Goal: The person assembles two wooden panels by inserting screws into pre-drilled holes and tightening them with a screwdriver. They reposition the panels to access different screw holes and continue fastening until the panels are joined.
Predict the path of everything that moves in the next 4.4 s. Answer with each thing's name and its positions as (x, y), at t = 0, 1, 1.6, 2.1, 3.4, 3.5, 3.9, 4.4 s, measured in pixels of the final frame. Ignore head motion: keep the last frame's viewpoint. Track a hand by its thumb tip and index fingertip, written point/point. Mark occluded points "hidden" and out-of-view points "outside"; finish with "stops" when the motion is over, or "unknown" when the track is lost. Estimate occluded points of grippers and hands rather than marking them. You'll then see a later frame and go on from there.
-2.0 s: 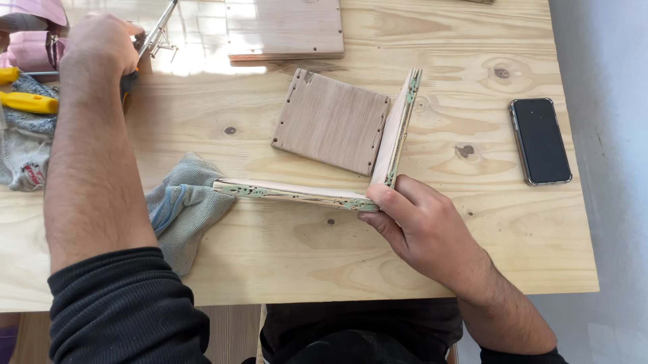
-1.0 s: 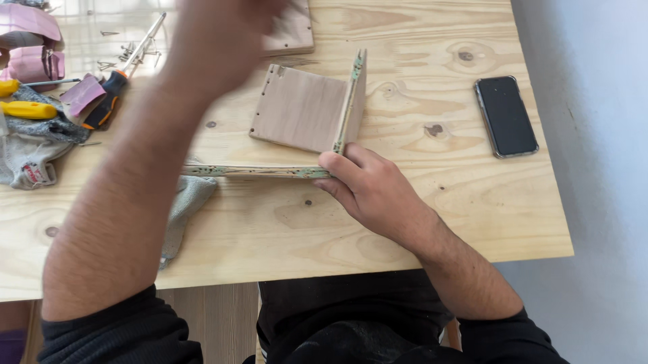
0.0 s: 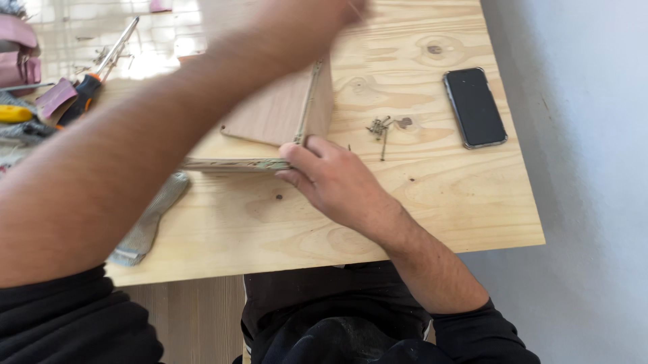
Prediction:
wooden panel with green-flecked edge: (235, 166) (225, 154) (183, 153) (185, 158) (200, 149) stops
wooden panel with green-flecked edge: (317, 101) (311, 92) (311, 94) (302, 96) (314, 99) (314, 97) (314, 99) (311, 102)
black and orange screwdriver: (98, 73) (48, 57) (305, 125) (349, 135) (370, 170) (369, 170) (356, 198) (353, 192)
left hand: (361, 17)/(351, 29) (51, 58)/(39, 37) (281, 183)/(278, 156) (311, 184)/(302, 158) (310, 171)/(307, 136) stops
right hand: (279, 176)/(284, 156) (288, 166)/(284, 139) (292, 171)/(291, 144) (302, 159)/(276, 140) (342, 168)/(314, 152) (344, 167)/(315, 152) (334, 195)/(306, 184) (333, 192)/(305, 181)

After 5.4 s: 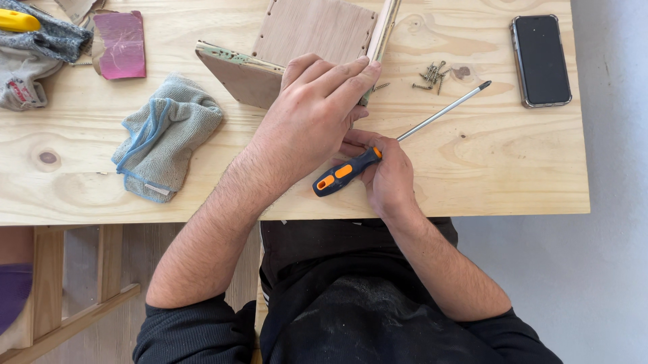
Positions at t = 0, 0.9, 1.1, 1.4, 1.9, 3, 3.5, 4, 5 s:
wooden panel with green-flecked edge: (246, 78) (248, 78) (249, 76) (253, 78) (256, 72) (256, 72) (260, 66) (262, 65) (255, 68)
black and orange screwdriver: (397, 141) (406, 143) (439, 138) (514, 113) (486, 81) (492, 111) stops
single screw: (382, 87) (382, 87) (382, 87) (382, 87) (382, 87) (407, 101) (382, 105) (378, 112) (372, 110)
left hand: (354, 104)/(374, 70) (352, 106)/(375, 70) (351, 105)/(376, 68) (361, 98)/(379, 71) (364, 95)/(382, 67) (365, 99)/(381, 67) (373, 97)/(380, 63) (372, 94)/(381, 62) (363, 94)/(380, 64)
right hand: (373, 140)/(345, 133) (383, 140)/(366, 152) (430, 133)/(411, 157) (504, 132)/(513, 118) (464, 116)/(485, 88) (415, 94)/(411, 79) (386, 113)/(391, 104) (382, 120)/(384, 112) (380, 110)/(375, 100)

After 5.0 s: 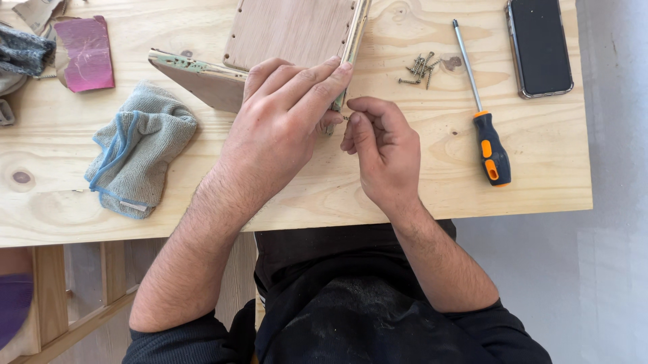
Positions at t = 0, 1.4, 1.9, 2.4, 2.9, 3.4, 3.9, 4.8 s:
wooden panel with green-flecked edge: (353, 40) (357, 28) (358, 26) (344, 50) (348, 52) (352, 56) (349, 64) (349, 67)
left hand: (333, 101)/(347, 69) (341, 107)/(350, 69) (327, 118)/(350, 69) (312, 104)/(328, 28) (358, 104)/(332, 34) (345, 87)/(332, 31) (358, 87)/(327, 41) (357, 86)/(329, 40)
right hand: (356, 115)/(350, 105) (462, 135)/(494, 106) (466, 120)/(490, 87) (335, 88)/(332, 48) (340, 86)/(336, 48) (346, 65)/(336, 49) (348, 69)/(337, 55) (352, 70)/(338, 54)

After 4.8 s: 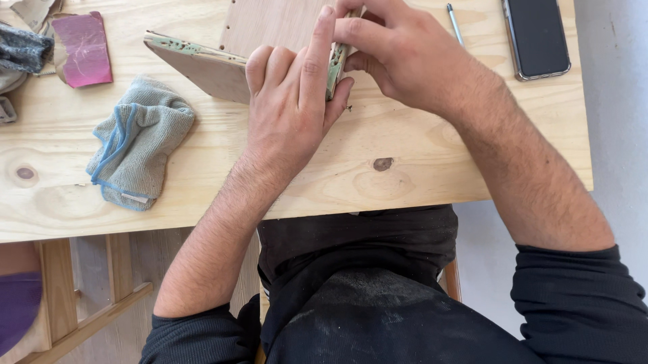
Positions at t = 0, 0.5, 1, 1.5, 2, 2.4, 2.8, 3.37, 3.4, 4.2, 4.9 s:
wooden panel with green-flecked edge: (341, 49) (345, 50) (342, 47) (342, 49) (343, 48) (341, 49) (342, 50) (352, 32) (353, 32) (355, 23) (349, 26)
black and orange screwdriver: hidden hidden hidden hidden hidden hidden hidden hidden hidden (510, 87) (439, 157)
left hand: (350, 67)/(320, 20) (353, 74)/(323, 22) (345, 69)/(326, 21) (343, 72)/(325, 24) (345, 70)/(325, 23) (343, 68)/(324, 27) (342, 68)/(328, 25) (345, 72)/(332, 26) (346, 72)/(332, 26) (340, 75)/(333, 66) (337, 73)/(328, 75)
right hand: (344, 52)/(330, 35) (358, 37)/(338, 51) (347, 40)/(339, 50) (347, 39)/(343, 48) (349, 41)/(337, 46) (357, 34)/(337, 41) (367, 32)/(347, 41) (448, 132)/(486, 74) (454, 142)/(495, 87) (518, 129)/(527, 106) (471, 183)/(468, 163)

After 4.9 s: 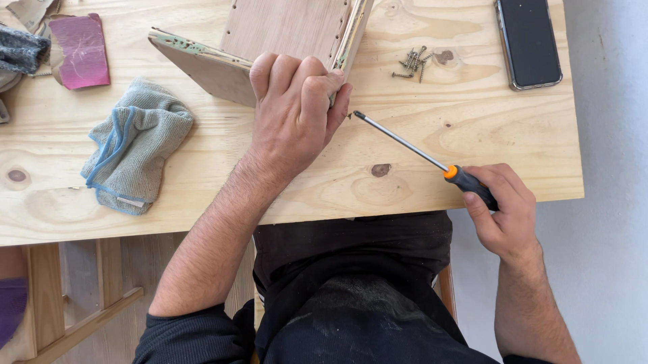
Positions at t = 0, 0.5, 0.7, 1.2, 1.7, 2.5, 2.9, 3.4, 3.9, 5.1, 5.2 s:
wooden panel with green-flecked edge: (215, 71) (215, 69) (217, 71) (215, 68) (215, 67) (216, 65) (220, 63) (215, 61) stops
black and orange screwdriver: (437, 164) (482, 121) (466, 56) (385, 14) (390, 21) (451, 87) (442, 159) (441, 162) (445, 159) (446, 162) (451, 157)
left hand: (341, 81)/(332, 83) (343, 80)/(331, 85) (345, 83)/(333, 86) (342, 79)/(330, 84) (343, 82)/(331, 86) (345, 83)/(328, 91) (347, 83)/(332, 91) (346, 83)/(329, 92) stops
right hand: (469, 191)/(466, 170) (479, 160)/(467, 160) (458, 87)/(437, 98) outside outside/(382, 6) (443, 111)/(439, 114) (458, 181)/(459, 164) (457, 183)/(458, 165) (469, 179)/(464, 154) (474, 193)/(467, 184) (472, 183)/(491, 167)

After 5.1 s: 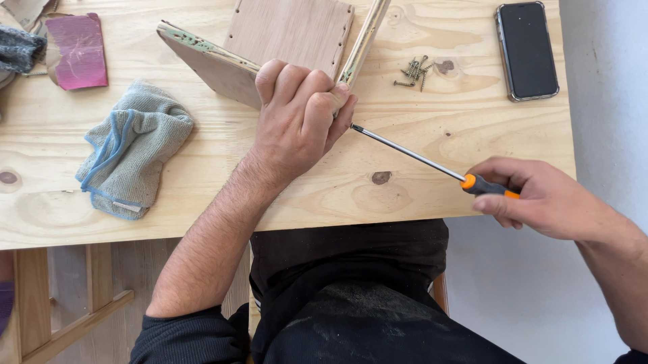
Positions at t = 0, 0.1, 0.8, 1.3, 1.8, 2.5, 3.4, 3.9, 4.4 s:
wooden panel with green-flecked edge: (220, 68) (221, 69) (221, 68) (222, 67) (219, 68) (219, 64) (203, 62) (189, 49) (189, 49)
wooden panel with green-flecked edge: (364, 42) (365, 44) (364, 44) (368, 41) (368, 43) (369, 45) (360, 30) (346, 35) (361, 8)
black and orange screwdriver: (448, 172) (453, 167) (453, 164) (449, 163) (449, 164) (445, 169) (446, 153) stops
single screw: (351, 125) (352, 127) (352, 127) hidden hidden (346, 126) (340, 123) stops
left hand: (344, 83)/(331, 104) (347, 86)/(335, 103) (349, 88)/(334, 103) (353, 85)/(338, 94) (354, 90)/(344, 45) (337, 92)/(343, 45) (347, 72)/(338, 15) (391, 26)/outside (386, 36)/(362, 47)
right hand: (475, 204)/(467, 194) (473, 194)/(491, 178) (477, 184)/(482, 168) (466, 180)/(479, 167) (463, 179)/(478, 159) (459, 184)/(476, 167) (458, 165)/(474, 147) stops

